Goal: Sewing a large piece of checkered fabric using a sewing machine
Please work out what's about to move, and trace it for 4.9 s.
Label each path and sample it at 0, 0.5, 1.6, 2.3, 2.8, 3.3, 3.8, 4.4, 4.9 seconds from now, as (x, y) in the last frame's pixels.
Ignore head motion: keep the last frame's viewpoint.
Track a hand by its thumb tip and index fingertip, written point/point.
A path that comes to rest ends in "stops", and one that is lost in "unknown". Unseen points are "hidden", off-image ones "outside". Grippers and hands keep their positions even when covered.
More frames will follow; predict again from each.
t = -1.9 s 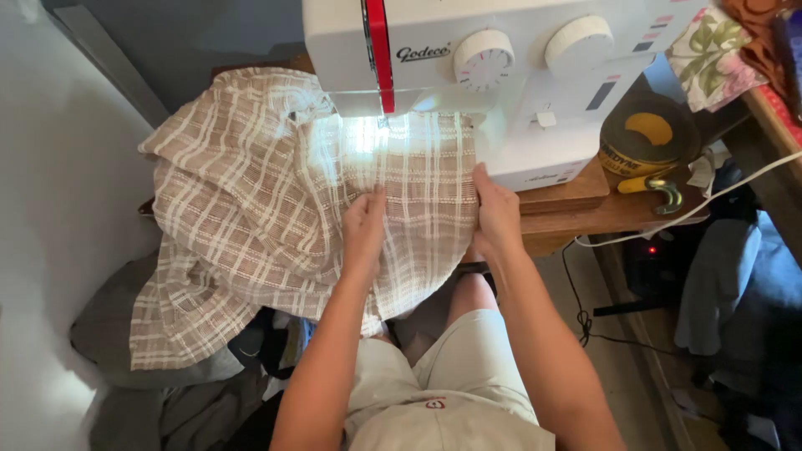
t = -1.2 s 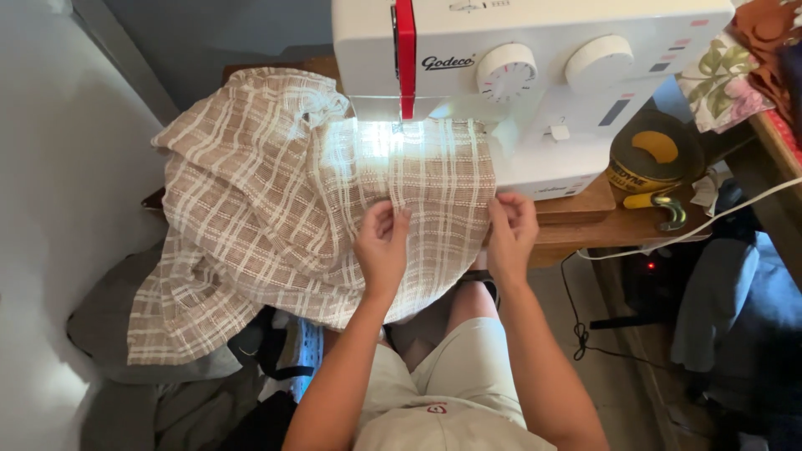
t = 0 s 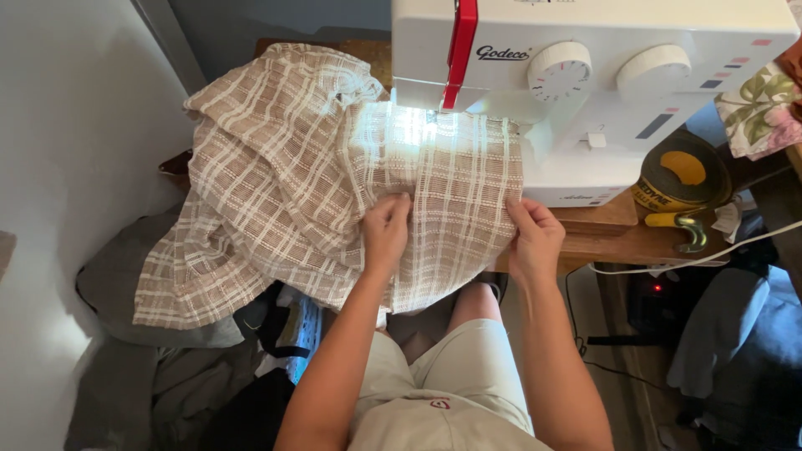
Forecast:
brown and white checkered fabric: (343, 184) (341, 184) (338, 181) (333, 188) (329, 184) stops
left hand: (410, 196)/(417, 208) (405, 185)/(393, 194) (432, 189)/(423, 187) (443, 190)/(434, 190) (405, 172)/(378, 167) (386, 168)/(375, 167) (441, 193)/(447, 203) (436, 190)/(447, 202) (426, 197)/(434, 204)
right hand: (509, 199)/(511, 202) (519, 187)/(517, 197) (511, 168)/(511, 145) (513, 166)/(511, 143) (429, 183)/(422, 158) (433, 187)/(428, 160) (439, 177)/(428, 160) (450, 170)/(434, 162) (438, 182)/(426, 173)

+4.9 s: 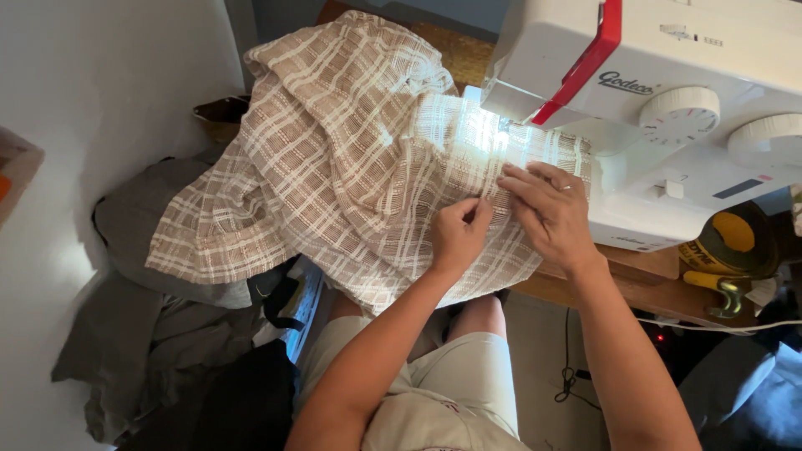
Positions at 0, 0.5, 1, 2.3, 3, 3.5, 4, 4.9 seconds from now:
left hand: (485, 206)/(491, 215) (494, 195)/(499, 177) (499, 179)/(500, 159) (504, 169)/(485, 148) (518, 167)/(472, 162) (516, 156)/(470, 157) (524, 143)/(478, 113) (484, 242)/(476, 236)
right hand: (509, 196)/(498, 183) (514, 195)/(500, 182) (511, 166)/(517, 157) (520, 163)/(530, 136) (527, 146)/(532, 139) (528, 125)/(531, 124) (532, 123)/(540, 122) (554, 254)/(547, 240)

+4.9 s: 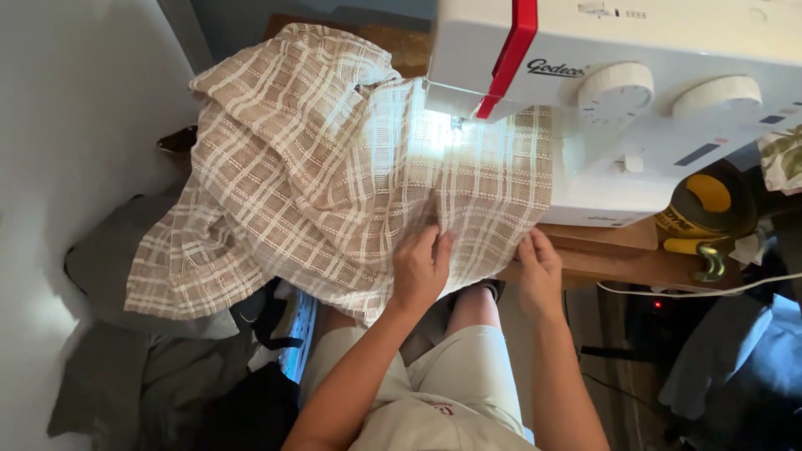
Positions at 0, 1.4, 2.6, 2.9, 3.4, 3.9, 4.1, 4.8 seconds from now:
left hand: (452, 236)/(444, 230) (451, 202)/(448, 201) (453, 200)/(452, 204) (455, 203)/(450, 200) (453, 199)/(452, 198) (450, 198)/(443, 189) (442, 187)/(442, 184) (452, 191)/(440, 176)
right hand: (527, 237)/(520, 224) (547, 217)/(538, 220) (556, 211)/(546, 212) (548, 208)/(566, 201) (481, 190)/(465, 175) (481, 191)/(466, 187) (473, 189)/(470, 183) (480, 176)/(473, 169)

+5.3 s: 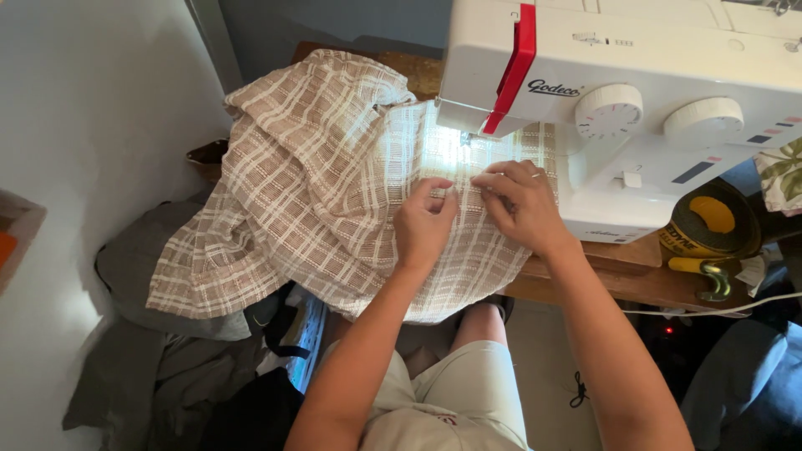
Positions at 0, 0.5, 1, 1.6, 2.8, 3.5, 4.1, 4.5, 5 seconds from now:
brown and white checkered fabric: (371, 189) (369, 191) (366, 192) (365, 190) (365, 183) (365, 181) (365, 196) (362, 202) (363, 204)
left hand: (455, 197)/(453, 189) (456, 192)/(459, 174) (456, 191)/(456, 174) (459, 181)/(450, 164) (460, 159)/(444, 138) (464, 168)/(450, 158) (470, 233)/(449, 212) (484, 244)/(468, 246) (465, 219)/(450, 214)
right hand: (479, 190)/(472, 184) (480, 184)/(486, 164) (483, 177)/(486, 146) (483, 167)/(488, 144) (480, 134)/(489, 130) (498, 152)/(507, 137) (548, 246)/(533, 233) (553, 241)/(521, 230) (534, 243)/(526, 237)

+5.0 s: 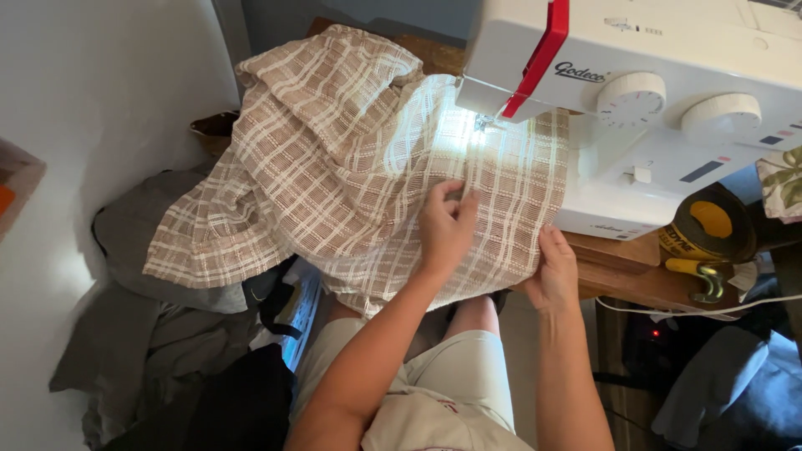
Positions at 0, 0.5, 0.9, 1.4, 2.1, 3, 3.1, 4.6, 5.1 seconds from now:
left hand: (481, 194)/(465, 189) (468, 198)/(465, 197) (464, 195)/(467, 201) (477, 202)/(467, 197) (476, 203)/(467, 192) (458, 188)/(467, 161) (457, 189)/(464, 161) (469, 169)/(462, 146) (475, 161)/(472, 142)
right hand: (542, 225)/(535, 219) (549, 228)/(542, 229) (565, 217)/(546, 219) (565, 209)/(581, 206) (472, 176)/(464, 163) (473, 181)/(467, 165) (474, 182)/(469, 165) (479, 161)/(488, 148) (482, 150)/(495, 125)

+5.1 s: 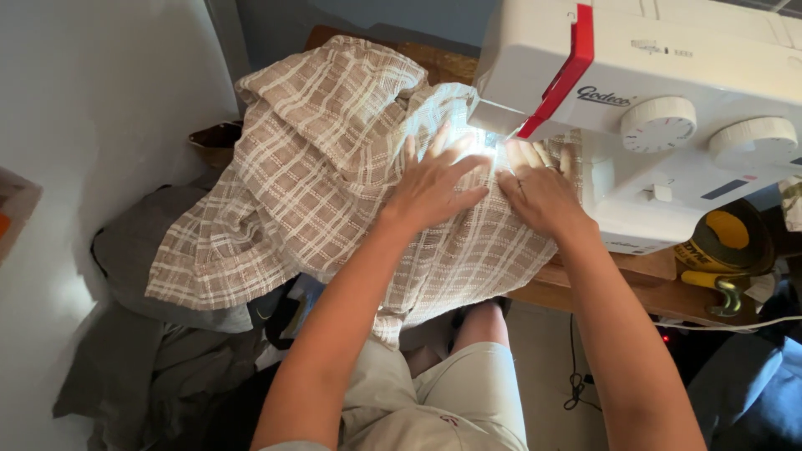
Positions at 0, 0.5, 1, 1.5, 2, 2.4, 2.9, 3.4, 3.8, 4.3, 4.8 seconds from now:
left hand: (491, 186)/(486, 164) (492, 182)/(480, 164) (500, 173)/(476, 151) (494, 171)/(468, 152) (491, 160)/(462, 148) (491, 252)/(463, 221) (500, 252)/(498, 255) (488, 227)/(480, 224) (474, 220)/(474, 226) (477, 223)/(476, 226) (483, 224)/(482, 224)
right hand: (496, 172)/(508, 144) (508, 168)/(514, 170) (506, 161)/(507, 153) (505, 152)/(509, 159) (517, 148)/(523, 141) (554, 255)/(550, 244) (566, 260)/(560, 261) (558, 266)/(551, 268) (561, 264)/(546, 259) (568, 248)/(562, 246) (564, 247)/(560, 249)

